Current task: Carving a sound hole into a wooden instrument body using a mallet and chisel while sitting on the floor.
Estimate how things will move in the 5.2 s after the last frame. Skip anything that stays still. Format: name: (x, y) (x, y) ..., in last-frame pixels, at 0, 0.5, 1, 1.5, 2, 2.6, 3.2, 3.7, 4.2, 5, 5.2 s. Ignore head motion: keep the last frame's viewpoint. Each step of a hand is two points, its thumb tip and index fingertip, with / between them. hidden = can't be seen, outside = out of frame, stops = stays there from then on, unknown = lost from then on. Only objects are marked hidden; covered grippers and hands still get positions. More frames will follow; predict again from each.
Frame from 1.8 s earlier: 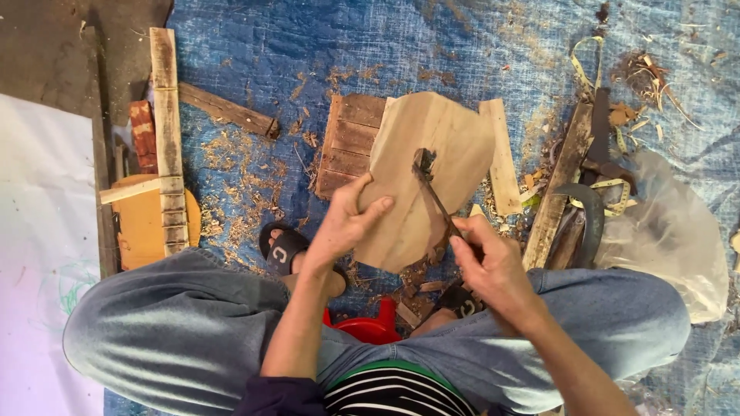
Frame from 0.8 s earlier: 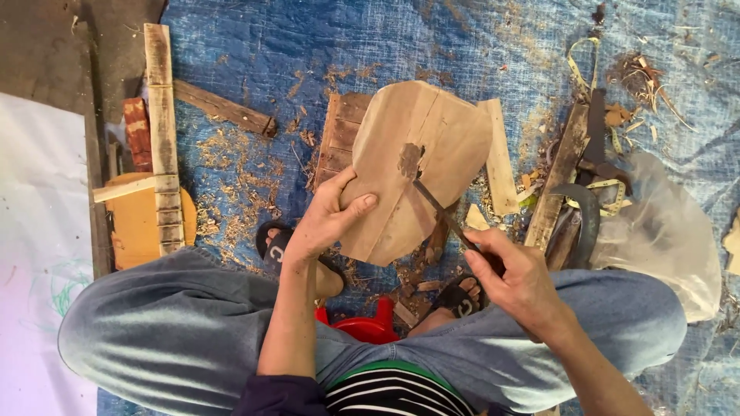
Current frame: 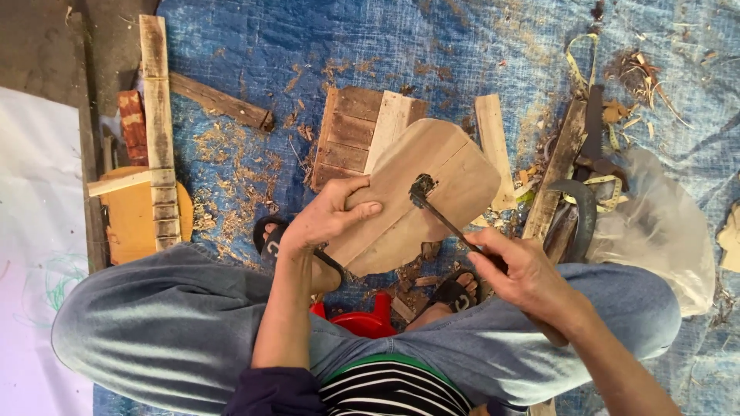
light wooden instrument body with hole: (410, 194) (385, 183) (371, 155) (360, 155) (359, 162) (374, 158) (376, 154) (374, 150) (366, 148) (359, 150) (356, 152)
chisel with dark wooden handle: (490, 261) (460, 271) (481, 226) (456, 216) (444, 228) (431, 217) (429, 197) (297, 152) (332, 144) (378, 126) (393, 126)
left hand: (378, 209)/(373, 213) (361, 195)/(363, 178) (359, 164)/(368, 160) (373, 175)/(370, 157) (344, 167)/(326, 149) (376, 192)/(352, 164) (413, 196)/(428, 174) (328, 141)/(321, 131) (364, 131)/(353, 125) (411, 124)/(398, 108) (419, 123)/(407, 123)
right hand: (469, 258)/(461, 251) (443, 274)/(439, 238) (473, 214)/(482, 190) (456, 200)/(461, 185) (448, 210)/(455, 205) (431, 206)/(436, 189) (476, 188)/(459, 176) (389, 181)/(419, 180) (438, 197)/(451, 193) (421, 215)/(432, 210) (423, 214)/(432, 211)

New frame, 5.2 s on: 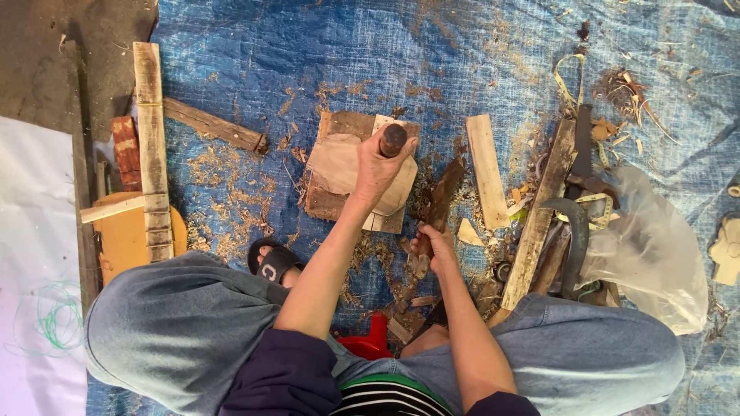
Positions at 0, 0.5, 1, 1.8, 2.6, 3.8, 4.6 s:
light wooden instrument body with hole: (354, 171) (354, 171) (354, 171) (354, 171) (356, 179) (350, 188) (354, 186)
chisel with dark wooden handle: (391, 143) (404, 130) (417, 133) (405, 135) (352, 176) (426, 213) (300, 180)
brown wooden stick mallet: (438, 213) (475, 173) (462, 126) (435, 132) (433, 203) (440, 180) (419, 190)
left hand: (417, 139)/(405, 140) (419, 130)/(413, 132) (430, 139)/(423, 140) (411, 145)/(411, 142) (380, 167)/(375, 175) (439, 220)/(447, 213) (320, 155)/(318, 172)
right hand: (421, 226)/(430, 223) (447, 213)/(468, 196) (468, 192)/(484, 161) (436, 198)/(452, 175) (406, 208)/(418, 198) (402, 206)/(417, 191) (396, 210)/(412, 194)

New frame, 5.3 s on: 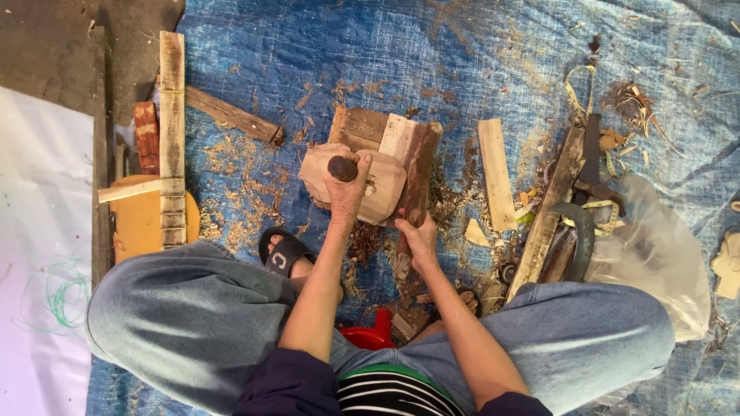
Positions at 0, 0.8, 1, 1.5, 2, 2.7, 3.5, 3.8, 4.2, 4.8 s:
light wooden instrument body with hole: (356, 184) (355, 186) (352, 188) (372, 182) (351, 181) stops
chisel with dark wooden handle: (345, 170) (294, 158) (296, 166) (314, 162) (367, 153) (397, 164) (418, 163) (416, 170) (420, 161) (404, 165)
brown wooden stick mallet: (416, 191) (419, 190) (415, 195) (429, 193) (447, 187) (443, 188) (618, 134) (446, 156) (503, 174) (453, 140)
left hand: (369, 157)/(362, 172) (314, 162)/(306, 166) (316, 173)/(307, 176) (330, 166)/(322, 168) (391, 142)/(381, 160) (423, 157)/(406, 169) (432, 164)/(426, 168) (436, 169)/(426, 166) (434, 165)/(427, 164) (422, 171)/(417, 165)
right hand: (394, 221)/(403, 210) (396, 214)/(407, 204) (394, 217)/(407, 204) (408, 213)/(420, 202) (418, 213)/(430, 203) (415, 216)/(425, 208) (527, 215)/(580, 188) (452, 225)/(466, 208) (476, 202)/(487, 198) (442, 216)/(450, 199)

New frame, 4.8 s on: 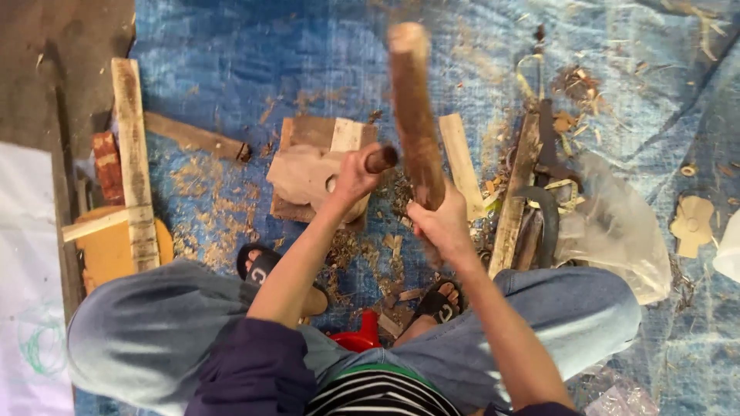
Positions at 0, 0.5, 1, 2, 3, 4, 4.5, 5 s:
chisel with dark wooden handle: (376, 162) (408, 201) (395, 211) (303, 178) (317, 169) (346, 161) (343, 156) (359, 164)
brown wooden stick mallet: (417, 133) (479, 197) (472, 203) (389, 206) (391, 203) (407, 169) (387, 110) (422, 152)
left hand: (394, 167)/(388, 161) (424, 207)/(425, 202) (412, 206)/(406, 209) (322, 156)/(320, 170) (334, 153)/(326, 159) (361, 157)/(353, 156) (359, 156)/(353, 151) (375, 168)/(368, 162)
right hand: (414, 207)/(420, 189) (442, 221)/(450, 219) (441, 222)/(448, 220) (380, 239)/(383, 237) (381, 234)/(385, 231) (398, 223)/(404, 209) (401, 200)/(412, 170) (394, 204)/(401, 198)

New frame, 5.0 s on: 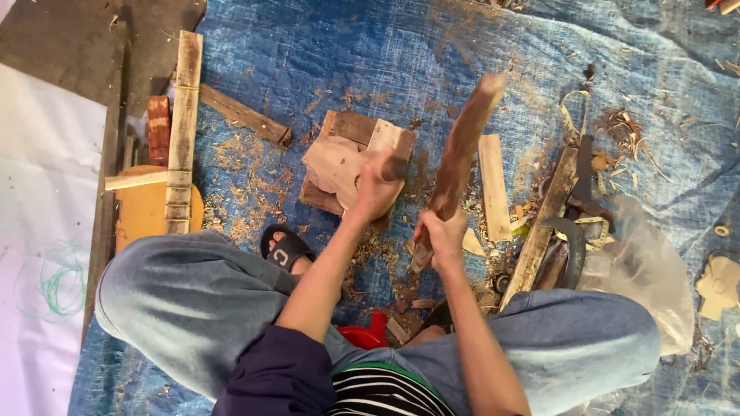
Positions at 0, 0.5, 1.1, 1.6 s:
chisel with dark wooden handle: (391, 171) (408, 228) (300, 162) (300, 151)
brown wooden stick mallet: (456, 168) (395, 198) (396, 215) (407, 210)
left hand: (405, 177)/(400, 171) (436, 227)/(432, 231) (320, 148)/(314, 149) (314, 162)/(311, 161)
right hand: (421, 215)/(428, 209) (392, 244)/(397, 239) (392, 248)/(395, 244) (392, 242)/(399, 238)

